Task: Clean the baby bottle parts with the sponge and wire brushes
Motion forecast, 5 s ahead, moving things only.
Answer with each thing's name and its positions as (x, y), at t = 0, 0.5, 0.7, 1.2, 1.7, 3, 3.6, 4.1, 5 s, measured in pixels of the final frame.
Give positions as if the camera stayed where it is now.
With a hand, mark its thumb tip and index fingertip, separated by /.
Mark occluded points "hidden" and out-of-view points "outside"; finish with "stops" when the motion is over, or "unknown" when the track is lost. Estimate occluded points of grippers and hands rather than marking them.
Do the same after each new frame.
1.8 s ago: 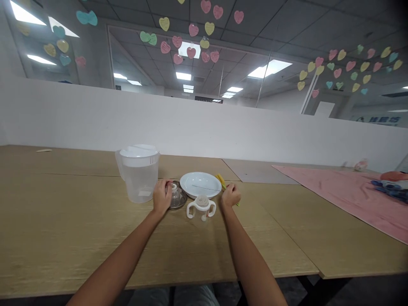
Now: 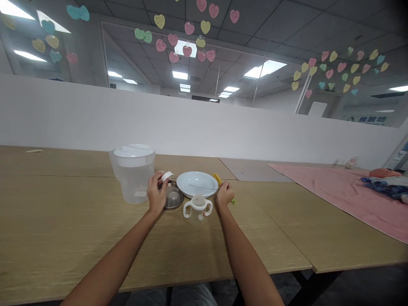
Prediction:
white bottle collar with nipple: (166, 177) (167, 180) (170, 181) (180, 184) (183, 186) (182, 187) (184, 183) (180, 183) (181, 187)
clear baby bottle with white handles: (198, 209) (198, 209) (198, 209) (194, 210) (187, 215) (184, 219) stops
left hand: (167, 179)/(165, 175) (165, 177)/(164, 177) (169, 178)/(167, 178) (179, 182)/(177, 181) (183, 184)/(183, 182) (180, 185)/(181, 185) (183, 185)/(182, 179) (179, 185)/(179, 178) (180, 184)/(181, 183)
right hand: (226, 184)/(220, 186) (226, 184)/(220, 186) (227, 184)/(222, 184) (201, 182)/(199, 179) (188, 186)/(186, 182) (185, 187)/(183, 180) (187, 183)/(185, 177) (184, 186)/(181, 180) (183, 184)/(180, 182)

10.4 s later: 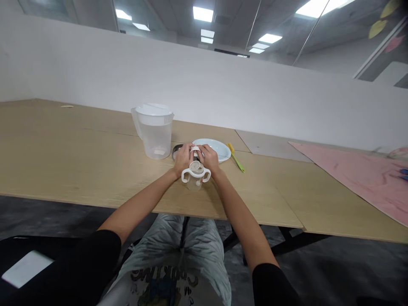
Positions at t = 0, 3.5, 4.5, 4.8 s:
white bottle collar with nipple: (196, 151) (249, 189) (200, 169) (201, 173)
clear baby bottle with white handles: (196, 175) (196, 175) (195, 181) (195, 183)
left hand: (193, 151)/(195, 147) (144, 251)/(141, 227) (199, 186)/(197, 177) (197, 186)/(196, 180)
right hand: (198, 150)/(195, 148) (259, 183)/(248, 182) (198, 169)/(194, 163) (198, 173)/(197, 166)

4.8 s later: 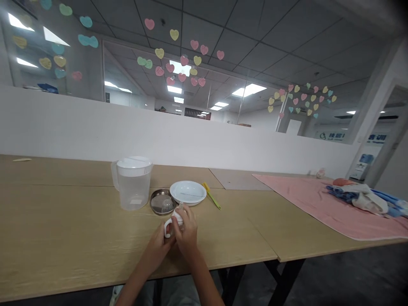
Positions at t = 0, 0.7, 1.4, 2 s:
right hand: (176, 217)/(175, 209) (182, 222)/(182, 209) (177, 225)/(178, 215) (181, 225)/(186, 208)

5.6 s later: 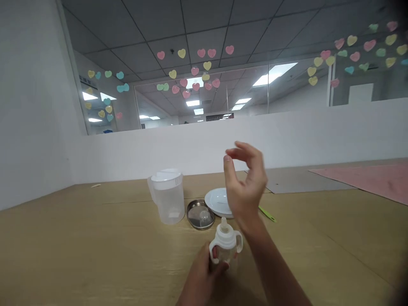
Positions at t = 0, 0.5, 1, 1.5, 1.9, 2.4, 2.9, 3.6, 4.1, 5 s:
clear dome bottle cap: (204, 218) (204, 218) (222, 198) (217, 221) (213, 219) (220, 216) (218, 219) (216, 220) (217, 217) (219, 216)
right hand: (225, 161)/(233, 148) (205, 220)/(203, 211) (222, 196)/(217, 184) (210, 233)/(210, 210) (206, 228)/(207, 209) (213, 221)/(214, 207) (216, 219)/(210, 210) (213, 220)/(207, 211) (210, 222)/(209, 209) (212, 219)/(211, 212)

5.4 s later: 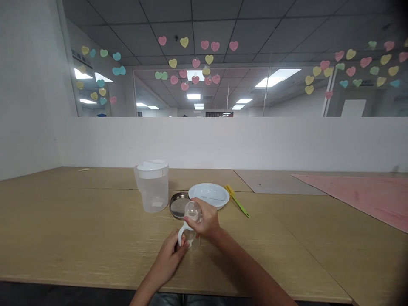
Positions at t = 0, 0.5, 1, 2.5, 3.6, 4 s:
clear dome bottle cap: (193, 211) (213, 198) (205, 198) stops
left hand: (189, 240)/(183, 248) (189, 242)/(183, 248) (190, 242)/(184, 248) (190, 241)/(185, 244) (192, 242)/(191, 229) (192, 242)/(191, 233)
right hand: (186, 218)/(190, 200) (209, 199)/(215, 187) (203, 201)/(205, 191) (195, 211)/(193, 212) (193, 216)/(191, 219) (184, 224)/(189, 215)

